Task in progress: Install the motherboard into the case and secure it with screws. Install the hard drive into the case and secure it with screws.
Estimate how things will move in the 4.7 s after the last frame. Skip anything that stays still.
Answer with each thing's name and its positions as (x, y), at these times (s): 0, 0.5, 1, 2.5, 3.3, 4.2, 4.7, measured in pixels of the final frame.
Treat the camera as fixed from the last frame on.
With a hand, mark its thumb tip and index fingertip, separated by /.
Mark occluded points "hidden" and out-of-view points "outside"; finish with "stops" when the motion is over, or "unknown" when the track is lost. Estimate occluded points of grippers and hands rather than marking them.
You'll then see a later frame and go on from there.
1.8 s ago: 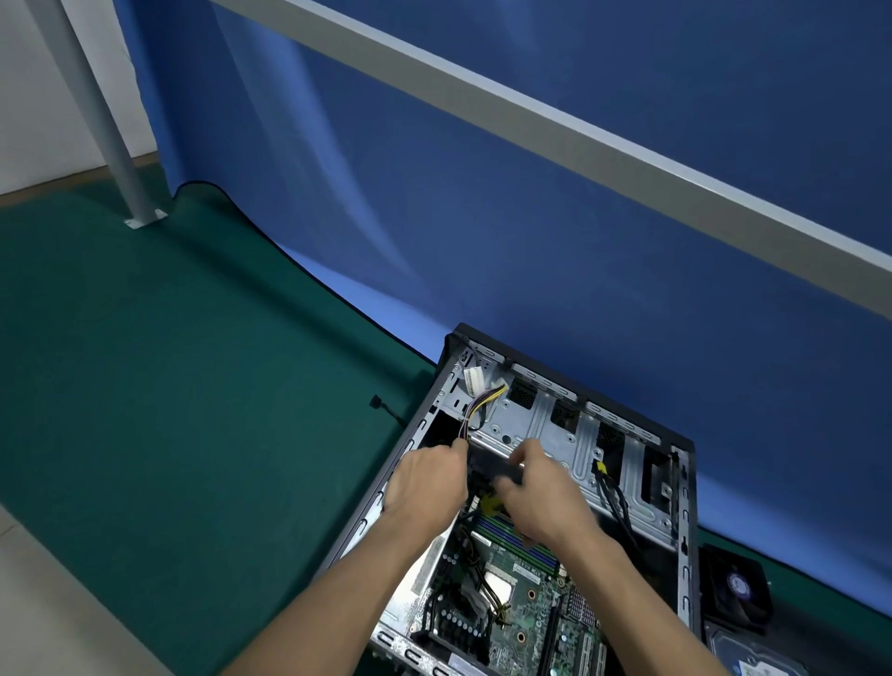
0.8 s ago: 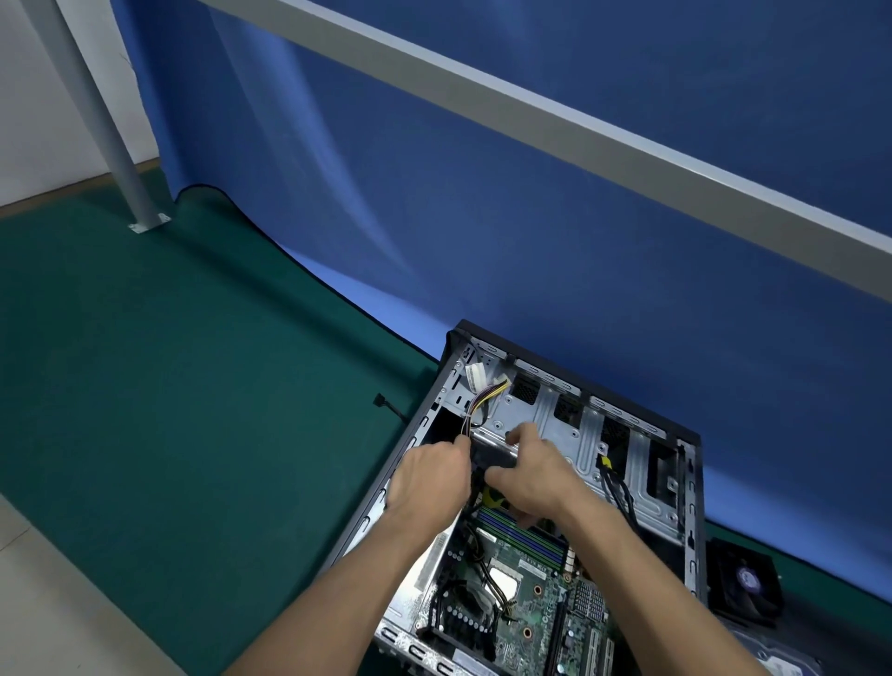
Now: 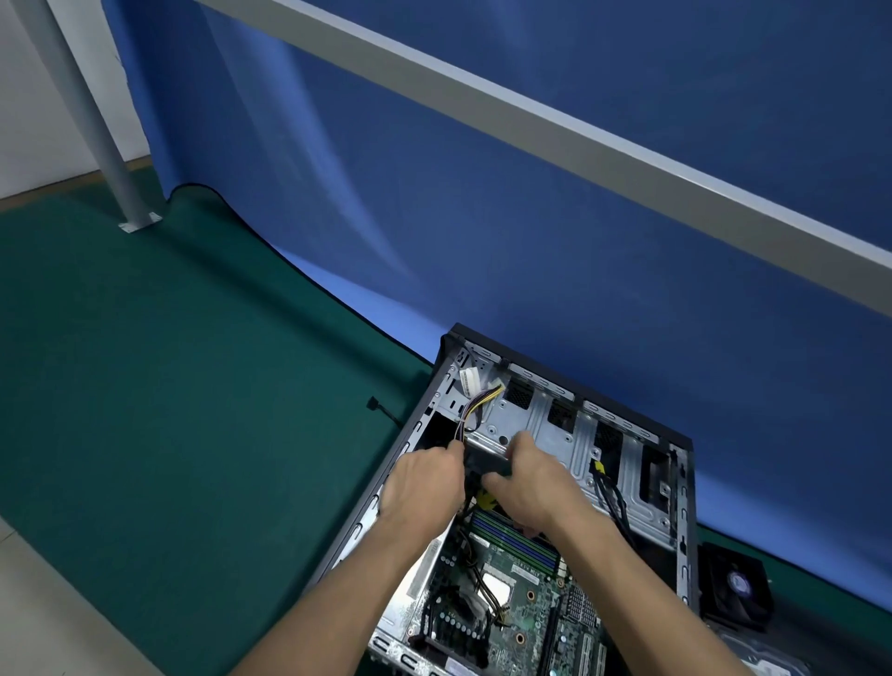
yellow and green screwdriver: (486, 499) (486, 499) (486, 499) (539, 418) (547, 431) stops
yellow and black power cable bundle: (472, 404) (477, 407) (477, 410) (576, 440) (562, 505) (533, 483) (532, 480)
left hand: (447, 451)/(450, 458) (446, 449)/(447, 458) (448, 451)/(449, 459) (493, 448)/(510, 431) (514, 488)/(526, 485) (490, 501)/(507, 508) (481, 506)/(490, 512)
right hand: (490, 464)/(504, 457) (499, 456)/(521, 455) (500, 467)/(520, 477) (549, 449)/(548, 420) (540, 516)/(537, 502) (565, 524)/(554, 550) (570, 533)/(563, 557)

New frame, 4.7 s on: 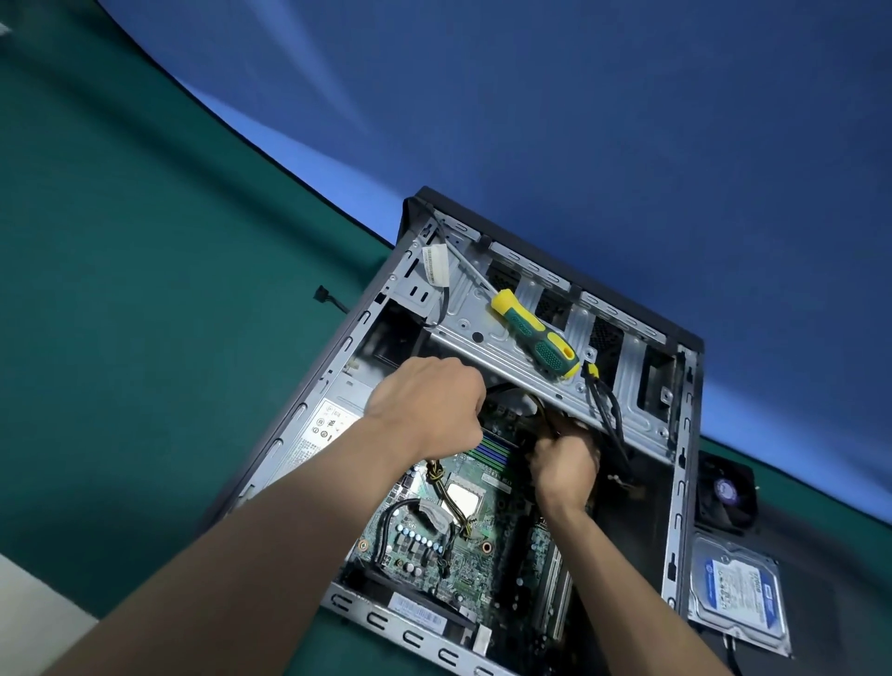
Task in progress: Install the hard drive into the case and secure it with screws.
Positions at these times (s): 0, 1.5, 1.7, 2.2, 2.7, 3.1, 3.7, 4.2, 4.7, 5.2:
yellow and black power cable bundle: (513, 387) (581, 462) stops
black cable with white connector: (442, 282) (442, 282) (442, 282) (458, 287) (555, 402) (518, 359) (615, 471) (619, 450) (591, 501) (613, 511)
left hand: (446, 416)/(458, 422) (458, 358)/(461, 375) (461, 323)/(435, 306) (474, 320)/(479, 326) (591, 359)/(598, 410) (519, 370)/(524, 449) (667, 392)/(636, 468) (628, 425)/(598, 413) (606, 506)/(608, 527) (625, 519)/(641, 518)
right hand: (550, 442)/(540, 466) (525, 443)/(514, 441) (553, 425)/(531, 435) (596, 440)/(579, 449) (596, 286)/(525, 323) (548, 371)/(539, 352) (634, 424)/(652, 402) (622, 474)/(616, 485) (606, 522)/(601, 514) (626, 518)/(616, 519)

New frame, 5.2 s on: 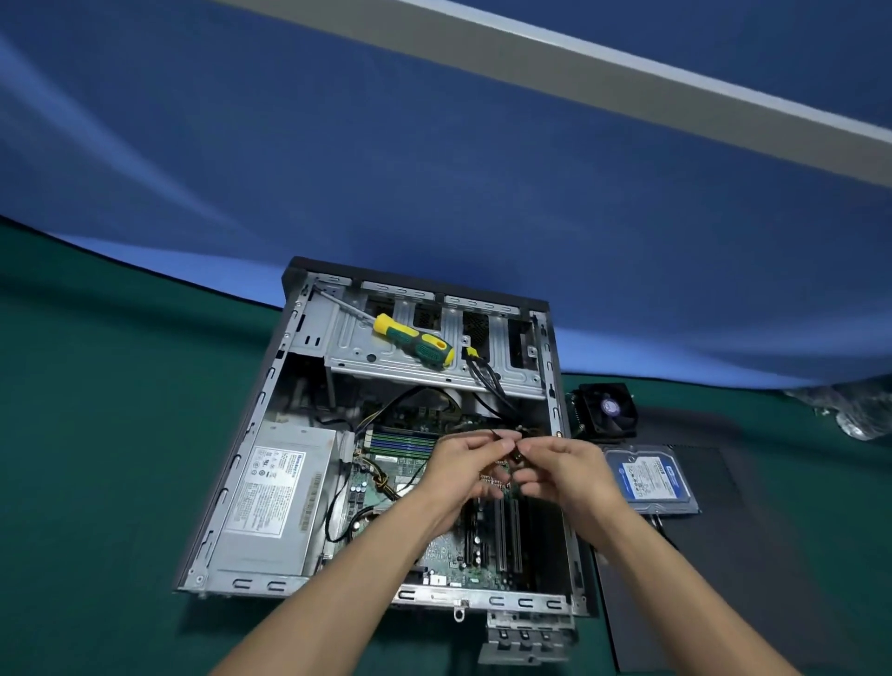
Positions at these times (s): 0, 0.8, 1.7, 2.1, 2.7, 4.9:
black cable with white connector: (507, 446) (455, 459) (468, 455) (467, 453) (468, 452) hidden
left hand: (514, 447)/(523, 442) (500, 452)/(498, 461) (501, 435)/(508, 429) (506, 425)/(516, 422) (512, 426)/(517, 419) unknown
right hand: (520, 448)/(510, 451) (570, 400)/(570, 408) (569, 397)/(559, 428) (567, 395)/(558, 426) (565, 394)/(551, 432) (564, 394)/(549, 431)

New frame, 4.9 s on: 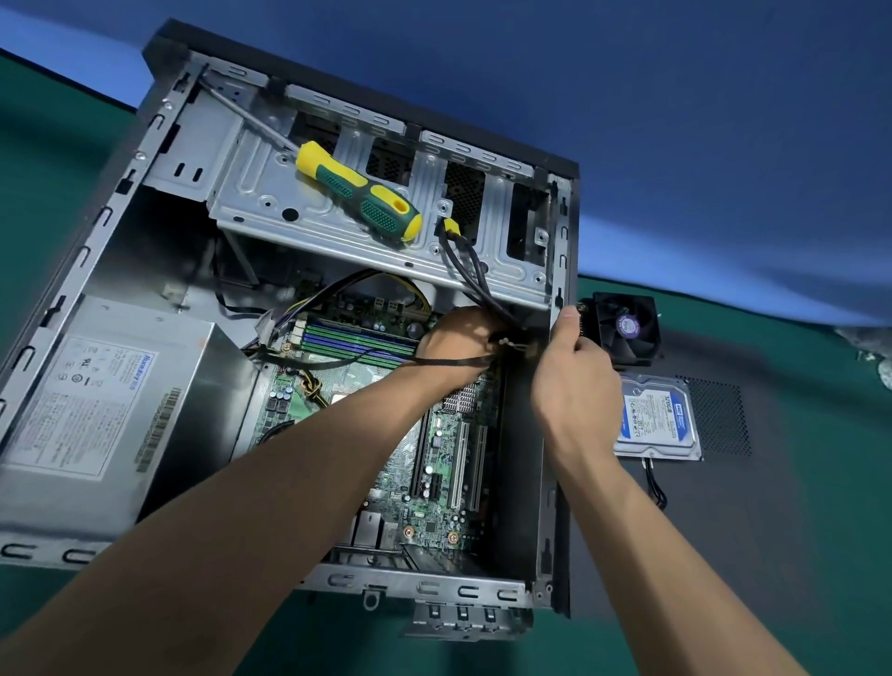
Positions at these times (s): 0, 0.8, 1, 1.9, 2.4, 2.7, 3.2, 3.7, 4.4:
black cable with white connector: hidden (434, 364) (435, 361) (488, 380) (435, 404) stops
black cable with yellow connector: (460, 255) (460, 255) (460, 255) (460, 255) (470, 297) (488, 300) (477, 269) (491, 289) (485, 327)
black front-panel cable: (477, 265) (477, 265) (477, 265) (477, 265) (486, 313) (501, 315) (488, 297) (496, 306) (502, 343)

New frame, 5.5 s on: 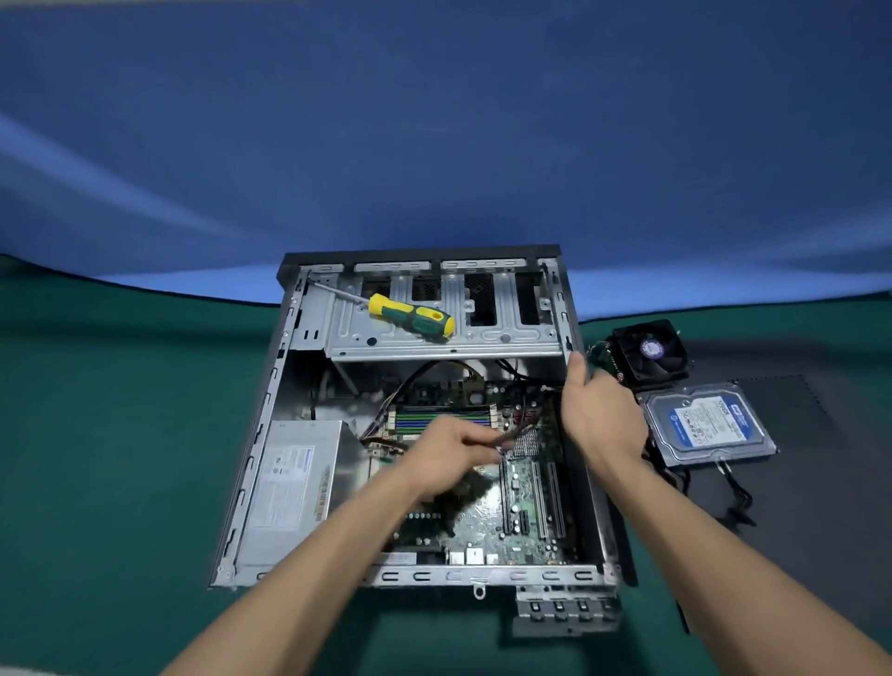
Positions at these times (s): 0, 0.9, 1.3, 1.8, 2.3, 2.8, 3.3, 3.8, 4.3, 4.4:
black cable with yellow connector: (510, 435) (475, 444) stops
black front-panel cable: (527, 425) (527, 481) (523, 480) (567, 470) (573, 464) (573, 461) (573, 461) (581, 471) (576, 462) (574, 459)
left hand: (498, 458)/(514, 448) (485, 493)/(489, 489) (468, 484)/(480, 483) (562, 522)/(549, 518) (553, 508)/(545, 513) (550, 510)/(546, 515) (542, 507)/(544, 516) (542, 514)/(550, 522) (562, 516)/(545, 521) (564, 514)/(543, 518)

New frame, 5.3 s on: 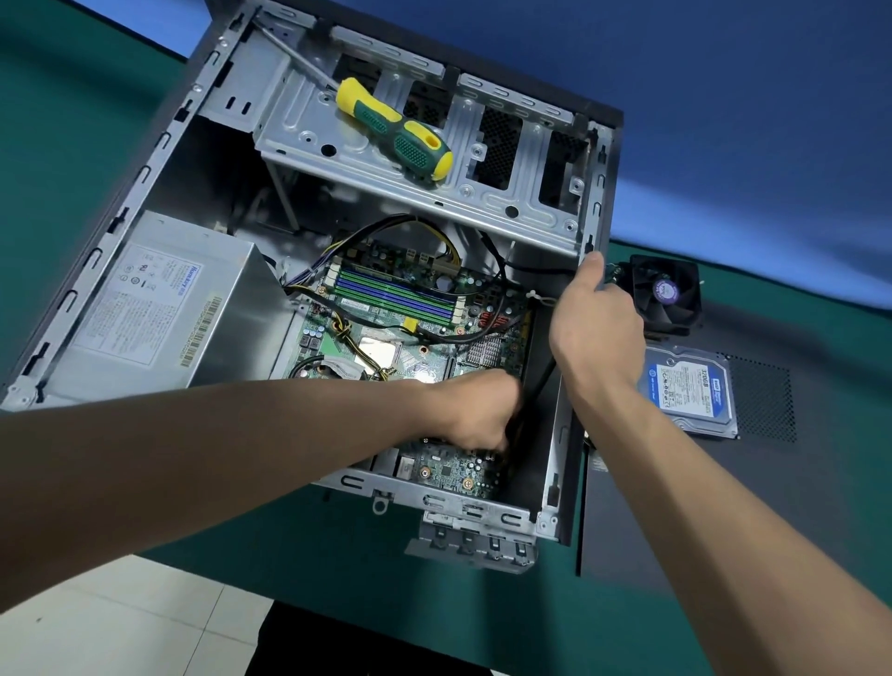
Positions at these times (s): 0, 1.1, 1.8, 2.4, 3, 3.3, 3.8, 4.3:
left hand: (501, 435)/(476, 432) (495, 436)/(475, 434) (483, 431)/(479, 438) (493, 430)/(478, 428) (494, 441)/(478, 436) (490, 443)/(481, 438) (490, 444)/(476, 437) (477, 433)/(476, 439)

